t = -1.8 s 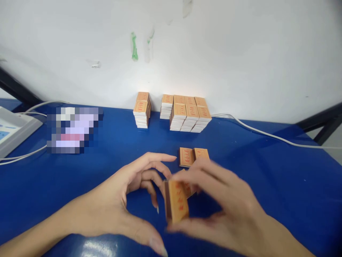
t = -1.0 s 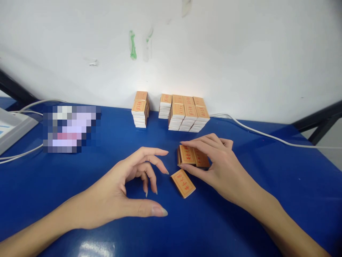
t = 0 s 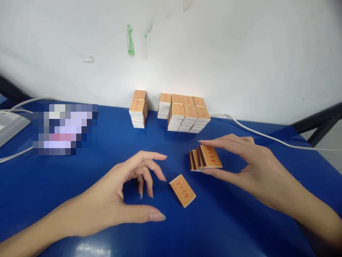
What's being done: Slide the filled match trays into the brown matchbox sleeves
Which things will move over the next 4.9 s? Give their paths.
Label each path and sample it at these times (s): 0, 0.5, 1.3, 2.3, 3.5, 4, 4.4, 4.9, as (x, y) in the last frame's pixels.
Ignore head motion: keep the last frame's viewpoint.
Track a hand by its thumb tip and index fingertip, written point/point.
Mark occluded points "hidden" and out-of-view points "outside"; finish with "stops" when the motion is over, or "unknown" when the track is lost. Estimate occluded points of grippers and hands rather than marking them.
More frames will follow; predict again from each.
brown matchbox: (211, 157) (204, 157) (155, 139) (160, 120) (165, 113) stops
small stack of brown matchboxes: (198, 160) (190, 159) (147, 147) (158, 130) (165, 125) stops
left hand: (164, 216)/(167, 158) (163, 212)/(164, 158) (145, 165)/(141, 142) (151, 123)/(156, 116) (162, 113)/(165, 106) unknown
right hand: (202, 169)/(201, 145) (191, 168)/(185, 143) (161, 162)/(174, 128) (155, 153)/(156, 117) (197, 140)/(193, 112) (216, 105)/(193, 100) (217, 105)/(194, 105) (232, 134)/(224, 126)

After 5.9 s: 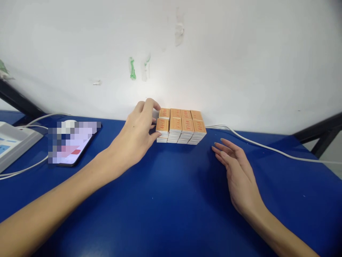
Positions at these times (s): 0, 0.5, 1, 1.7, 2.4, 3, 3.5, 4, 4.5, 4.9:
stack of brown matchboxes: (139, 133) (139, 133) (139, 133) (138, 131) (131, 138) (158, 173) (170, 195) (147, 156) (133, 148) (133, 148)
brown matchbox sleeve: (138, 121) (138, 121) (138, 121) (136, 121) (127, 128) (160, 161) (180, 186) (205, 167) (192, 178) (178, 198)
brown matchbox sleeve: hidden hidden hidden hidden hidden hidden hidden (147, 150) (133, 140) (133, 140)
left hand: (158, 132)/(161, 115) (161, 129)/(160, 102) (150, 135)/(122, 109) (142, 137)/(120, 108) (136, 145)/(120, 125) (157, 177)/(155, 170) (171, 201)/(169, 191) (147, 160)/(145, 145) (134, 152)/(128, 124) (174, 208)/(180, 184)
right hand: (223, 150)/(221, 139) (223, 151)/(221, 140) (222, 151)/(220, 141) (222, 152)/(220, 142) (216, 154)/(219, 142) (199, 190)/(200, 157) (185, 200)/(177, 174) (208, 179)/(209, 156) (197, 190)/(196, 164) (189, 207)/(183, 175)

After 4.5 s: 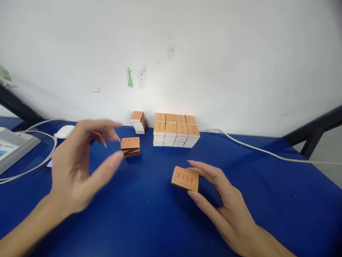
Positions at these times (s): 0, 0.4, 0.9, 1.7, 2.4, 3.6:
brown matchbox sleeve: (185, 178) (172, 197) (175, 202) (189, 177) (166, 172) (125, 175)
white match tray: hidden hidden (157, 200) (156, 178) (160, 196) (154, 189)
bunch of red-tipped matches: hidden hidden (158, 200) (156, 178) (160, 196) (154, 189)
left hand: (130, 154)/(125, 127) (169, 209)/(175, 184) (173, 214)/(177, 193) (161, 184)/(164, 172) (164, 201)/(169, 185) (161, 192)/(161, 179)
right hand: (191, 191)/(189, 165) (183, 207)/(177, 175) (176, 199)/(175, 195) (191, 178)/(183, 171) (169, 177)/(161, 164) (145, 169)/(143, 165)

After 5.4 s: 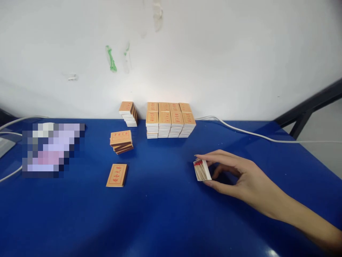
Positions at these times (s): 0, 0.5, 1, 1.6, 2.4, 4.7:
white match tray: (202, 170) (193, 170) (197, 167) (217, 151) (204, 160) (110, 168)
bunch of red-tipped matches: (200, 170) (185, 172) (190, 172) (190, 172) (190, 173) (182, 177)
right hand: (204, 180)/(195, 160) (194, 179)/(180, 158) (199, 175)/(188, 154) (216, 154)/(210, 145) (204, 162)/(199, 149) (126, 146)/(118, 136)

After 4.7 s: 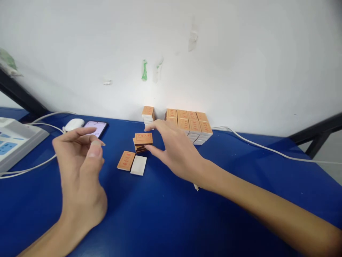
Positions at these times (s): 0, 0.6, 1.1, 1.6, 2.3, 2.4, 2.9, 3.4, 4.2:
brown matchbox sleeve: (143, 138) (210, 140) (196, 170) (183, 180) (183, 195) (184, 198) (184, 183) (202, 156) (122, 160)
white match tray: hidden hidden hidden hidden (166, 191) (166, 193) (168, 184) (174, 184) (187, 220)
bunch of red-tipped matches: hidden hidden hidden hidden (167, 191) (167, 193) (169, 184) (173, 184) (187, 220)
right hand: (150, 146)/(145, 135) (208, 152)/(222, 142) (204, 180)/(205, 158) (193, 191)/(186, 172) (190, 201)/(179, 174) (188, 204)/(178, 177) (193, 192)/(183, 175) (204, 167)/(201, 150) (132, 148)/(126, 153)

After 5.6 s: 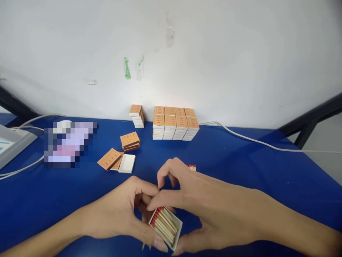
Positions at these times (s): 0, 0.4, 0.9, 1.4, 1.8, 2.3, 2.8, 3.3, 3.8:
white match tray: (166, 227) (168, 177) (165, 176) (160, 174) (170, 172) (176, 172) (177, 172) (182, 158) (209, 159)
bunch of red-tipped matches: (165, 226) (170, 175) (167, 174) (163, 173) (178, 171) (184, 172) (184, 172) (184, 172) (173, 174)
left hand: outside/(168, 229) (171, 222)/(167, 170) (167, 202)/(159, 160) (167, 197)/(160, 160) (167, 194)/(158, 159) (166, 191)/(159, 160) (166, 191)/(159, 162) (160, 186)/(159, 176) (161, 189)/(165, 178)
right hand: (175, 256)/(151, 219) (170, 196)/(162, 172) (163, 192)/(160, 171) (161, 193)/(154, 170) (171, 188)/(167, 166) (178, 183)/(170, 165) (179, 184)/(174, 166) (182, 169)/(180, 154) (209, 160)/(204, 157)

